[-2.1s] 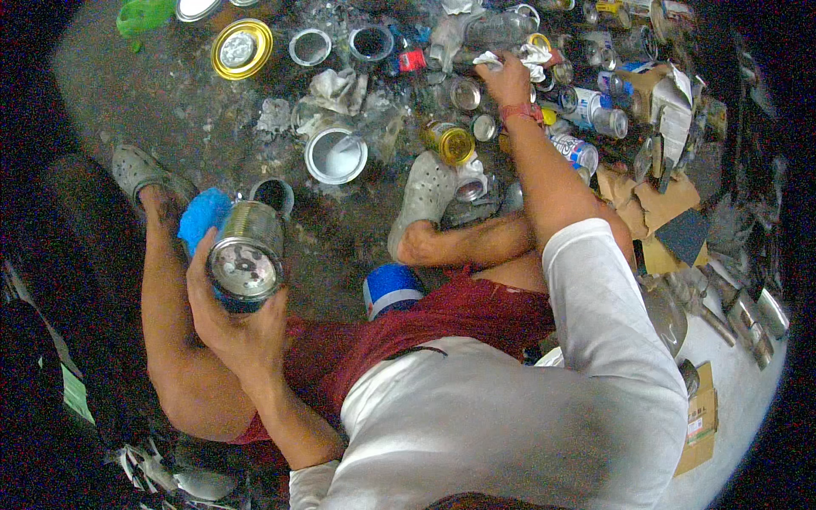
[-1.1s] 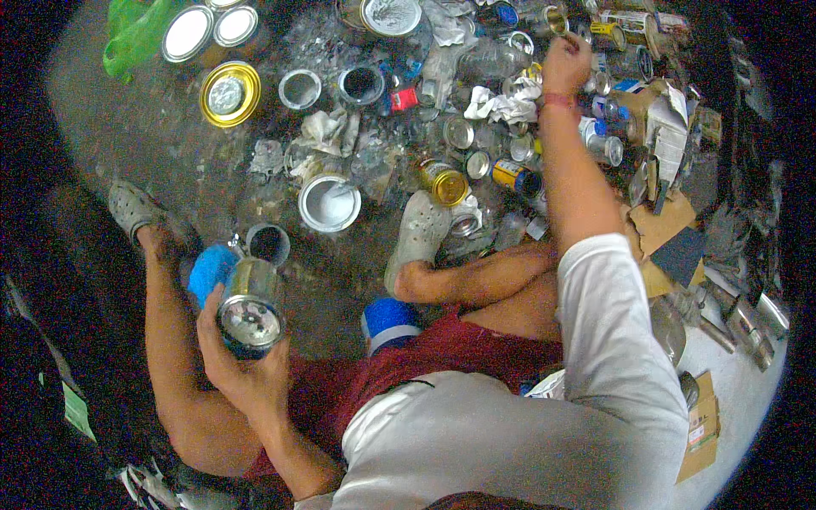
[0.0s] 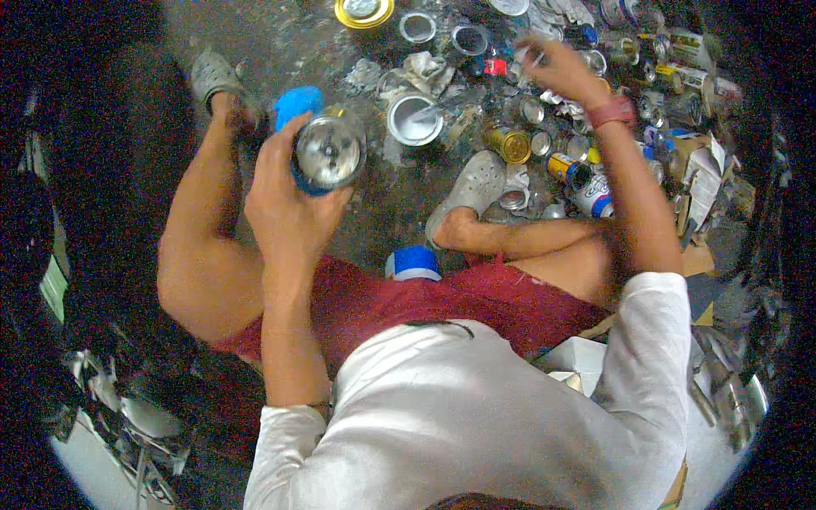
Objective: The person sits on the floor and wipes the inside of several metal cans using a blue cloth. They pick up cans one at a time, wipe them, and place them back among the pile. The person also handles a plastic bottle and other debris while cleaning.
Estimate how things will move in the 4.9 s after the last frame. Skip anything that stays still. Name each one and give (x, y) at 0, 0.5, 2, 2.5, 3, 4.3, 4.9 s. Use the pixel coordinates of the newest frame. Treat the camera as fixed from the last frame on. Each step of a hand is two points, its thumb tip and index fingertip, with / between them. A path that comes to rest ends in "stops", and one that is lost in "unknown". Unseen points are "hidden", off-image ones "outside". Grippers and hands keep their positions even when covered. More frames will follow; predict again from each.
silver metal can: (331, 149) (301, 162) (310, 144) (307, 130) (300, 117) (308, 144) (376, 202)
round metal can lid: (330, 152) (295, 157) (306, 139) (302, 126) (296, 113) (303, 140) (372, 198)
blue cloth: (297, 107) (257, 134) (269, 119) (264, 117) (258, 108) (270, 120) (353, 176)
long metal stirring spatula: (436, 106) (443, 98) (480, 61) (444, 51) (438, 54) (439, 76) (434, 94)
left hand: (342, 175)/(305, 121) (312, 177)/(265, 143) (326, 161)/(279, 126) (319, 152)/(272, 121) (310, 136)/(266, 112) (327, 158)/(280, 126) (392, 221)/(354, 176)
right hand: (522, 65)/(517, 43) (437, 101)/(461, 109) (512, 19)/(497, 31) (315, 68)/(327, 57) (301, 90)/(322, 70) (440, 55)/(439, 50) (384, 216)/(380, 181)

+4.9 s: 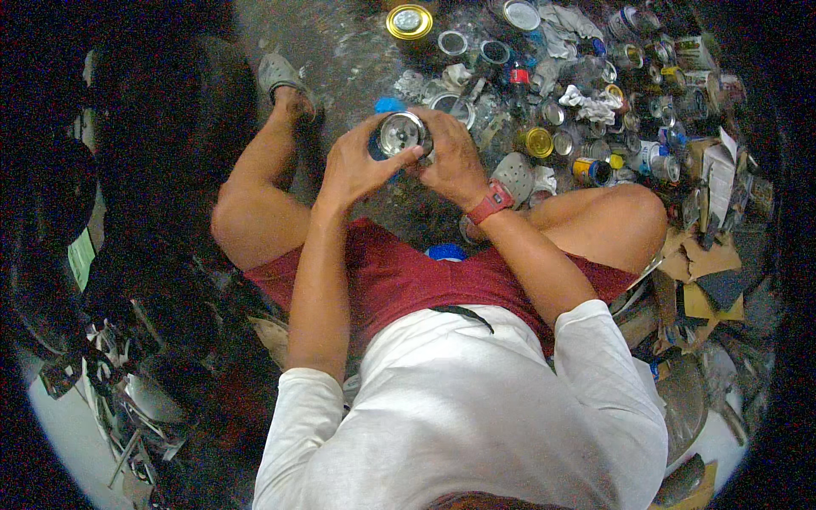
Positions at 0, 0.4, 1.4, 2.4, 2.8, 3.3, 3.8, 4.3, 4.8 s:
silver metal can: (404, 138) (418, 146) (420, 148) (543, 93) (625, 146) hidden hidden hidden hidden
round metal can lid: (400, 134) (391, 142) (412, 145) (549, 96) hidden hidden hidden hidden hidden
blue cloth: (386, 108) (389, 126) (393, 130) (392, 107) (379, 92) (378, 78) (344, 76) (335, 81) (344, 96)
long metal stirring spatula: (467, 88) (467, 88) (467, 88) (467, 88) (467, 88) (467, 88) (464, 82) (453, 110) (455, 107)
left hand: (417, 155)/(387, 117) (396, 148)/(387, 123) (420, 169)/(394, 104) (387, 97)/(365, 68) (368, 87)/(351, 56) (368, 78)/(342, 47) (330, 90)/(329, 54) (317, 99)/(302, 56) (308, 102)/(319, 58)
right hand: (409, 158)/(410, 109) (415, 168)/(417, 121) (422, 167)/(424, 120) (517, 97)/(566, 85) (604, 130)/(634, 146) (596, 150)/(617, 156) (441, 89)/(459, 85) (448, 107)/(451, 104) (447, 104)/(451, 98)

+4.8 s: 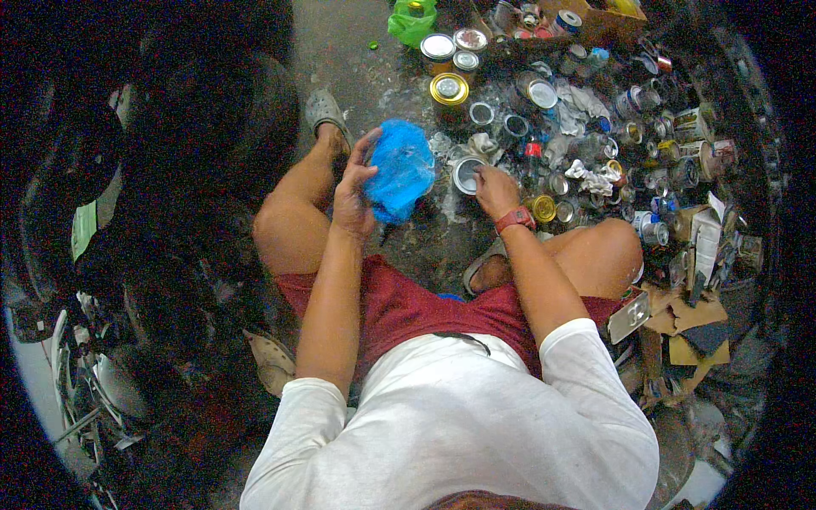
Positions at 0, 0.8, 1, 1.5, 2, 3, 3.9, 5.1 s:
blue cloth: (400, 168) (406, 163) (421, 164) (442, 174) (439, 183) (414, 185) (417, 191) (421, 186)
long metal stirring spatula: (477, 177) (486, 152) hidden hidden hidden hidden (485, 167) (484, 170)
left hand: (373, 170)/(382, 131) (398, 172)/(384, 136) (427, 187)/(420, 140) (411, 166)/(406, 155) (403, 164)/(415, 151) (388, 177)/(396, 159) (400, 189)/(415, 165) (412, 209)/(416, 169)
right hand: (471, 175)/(475, 169) (467, 151)/(490, 142) (429, 187)/(439, 165) (470, 161)/(463, 147) (461, 178)/(451, 166) (444, 191)/(430, 173) (424, 207)/(429, 193) (472, 173)/(491, 174)

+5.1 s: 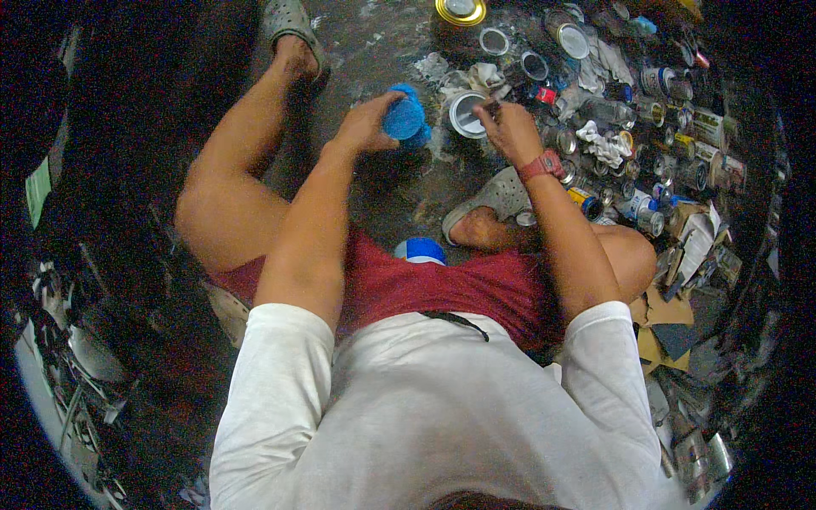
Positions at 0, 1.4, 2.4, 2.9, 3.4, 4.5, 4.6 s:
left hand: (391, 144)/(400, 96) (409, 142)/(411, 94) (409, 141)/(410, 93) (409, 141)/(410, 93) stops
right hand: (473, 112)/(493, 116) (485, 110)/(493, 107) (479, 111)/(482, 104) (479, 108)/(479, 101) (488, 104)/(493, 97) (485, 122)/(492, 119) (484, 119)/(488, 114)

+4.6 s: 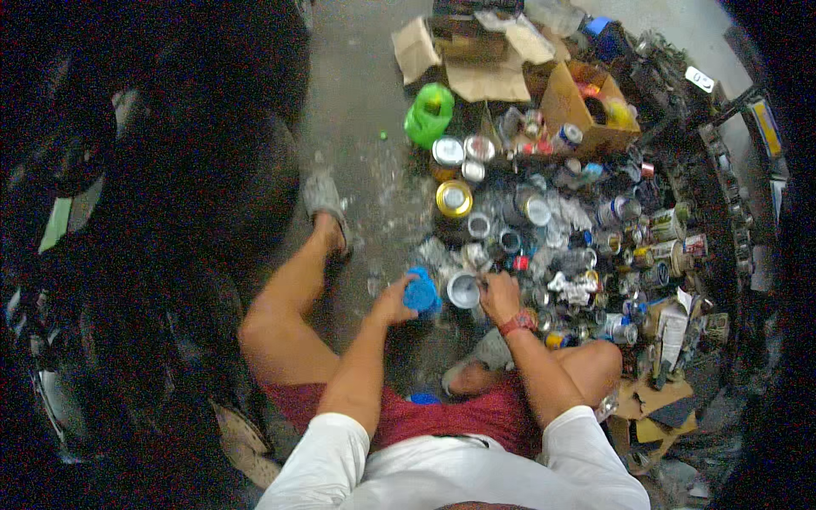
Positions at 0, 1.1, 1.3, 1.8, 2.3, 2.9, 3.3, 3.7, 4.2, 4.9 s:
long metal stirring spatula: (481, 284) (470, 286) (480, 276) (482, 277) (480, 279) (481, 281) (488, 276) (504, 274) (530, 265) (466, 286)
right hand: (473, 287)/(476, 283) (469, 290)/(469, 282) (482, 281)/(478, 274) (479, 280)/(478, 273) (477, 279)/(476, 278) (478, 283)/(479, 279) (485, 276)/(483, 273) (520, 269)/(513, 271) (549, 259)/(541, 259) (465, 287)/(465, 280)

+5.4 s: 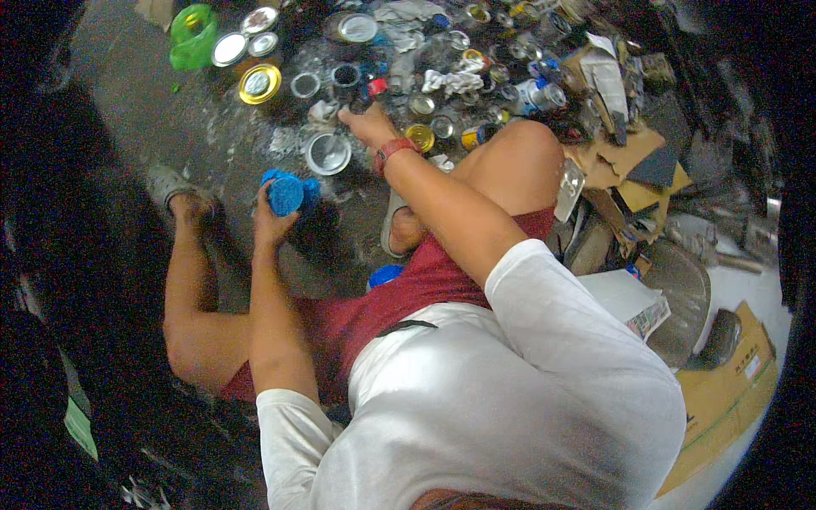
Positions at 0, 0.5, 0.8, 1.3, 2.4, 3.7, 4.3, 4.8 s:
blue cloth: (288, 193) (282, 195) (279, 196) (291, 192) (302, 176) (300, 174) (299, 176) (293, 186)
long metal stirring spatula: (353, 112) (339, 125) stops
tall blue and white can: hidden (532, 150) (519, 148) (573, 125) (358, 127) (357, 116) (366, 118) (371, 134)
left hand: (294, 213)/(269, 180) (288, 214)/(264, 180) (286, 218)/(260, 184) (298, 212)/(270, 180) (312, 195)/(286, 170) (310, 196)/(282, 168) (307, 199)/(280, 169) (298, 205)/(271, 174)
right hand: (337, 111)/(352, 108) (568, 121)/(594, 119) (507, 157)/(546, 150) (567, 116)/(607, 116) (363, 159)/(356, 119) (326, 143)/(326, 132) (337, 140)/(338, 124) (352, 130)/(388, 75)

